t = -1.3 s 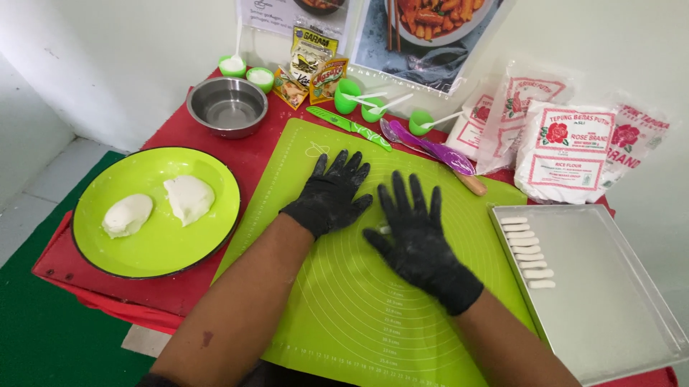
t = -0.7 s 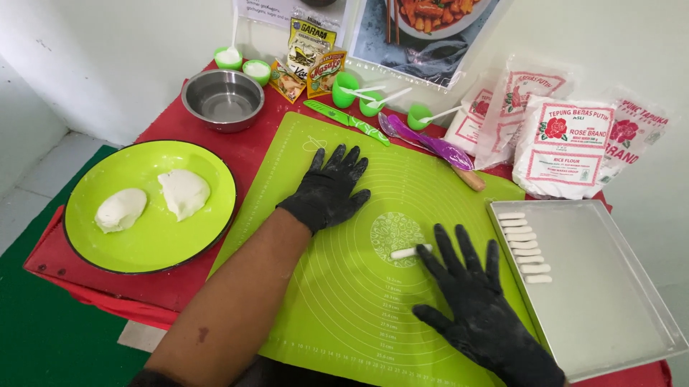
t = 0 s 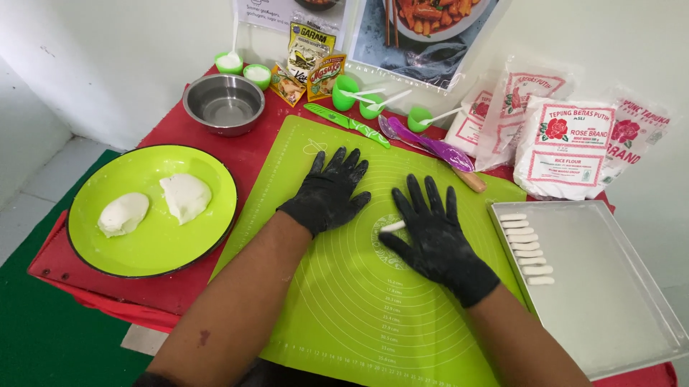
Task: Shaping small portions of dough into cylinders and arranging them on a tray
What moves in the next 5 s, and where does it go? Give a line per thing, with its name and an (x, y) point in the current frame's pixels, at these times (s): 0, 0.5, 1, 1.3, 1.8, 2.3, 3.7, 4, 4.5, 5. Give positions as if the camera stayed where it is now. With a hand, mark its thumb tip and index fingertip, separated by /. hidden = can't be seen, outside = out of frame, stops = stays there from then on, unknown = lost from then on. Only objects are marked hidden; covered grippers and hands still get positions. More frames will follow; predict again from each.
small white dough cylinder: (396, 226) (398, 233) (413, 258) (402, 238) (392, 218) (414, 265) (403, 249) (413, 258) (395, 229) (394, 223)
right hand: (379, 240)/(393, 192) (392, 273)/(400, 216) (427, 311)/(436, 250) (396, 265)/(409, 210) (380, 221)/(391, 178) (439, 318)/(439, 265) (415, 298)/(419, 238) (438, 309)/(441, 249) (386, 241)/(394, 192) (406, 223)/(393, 199)

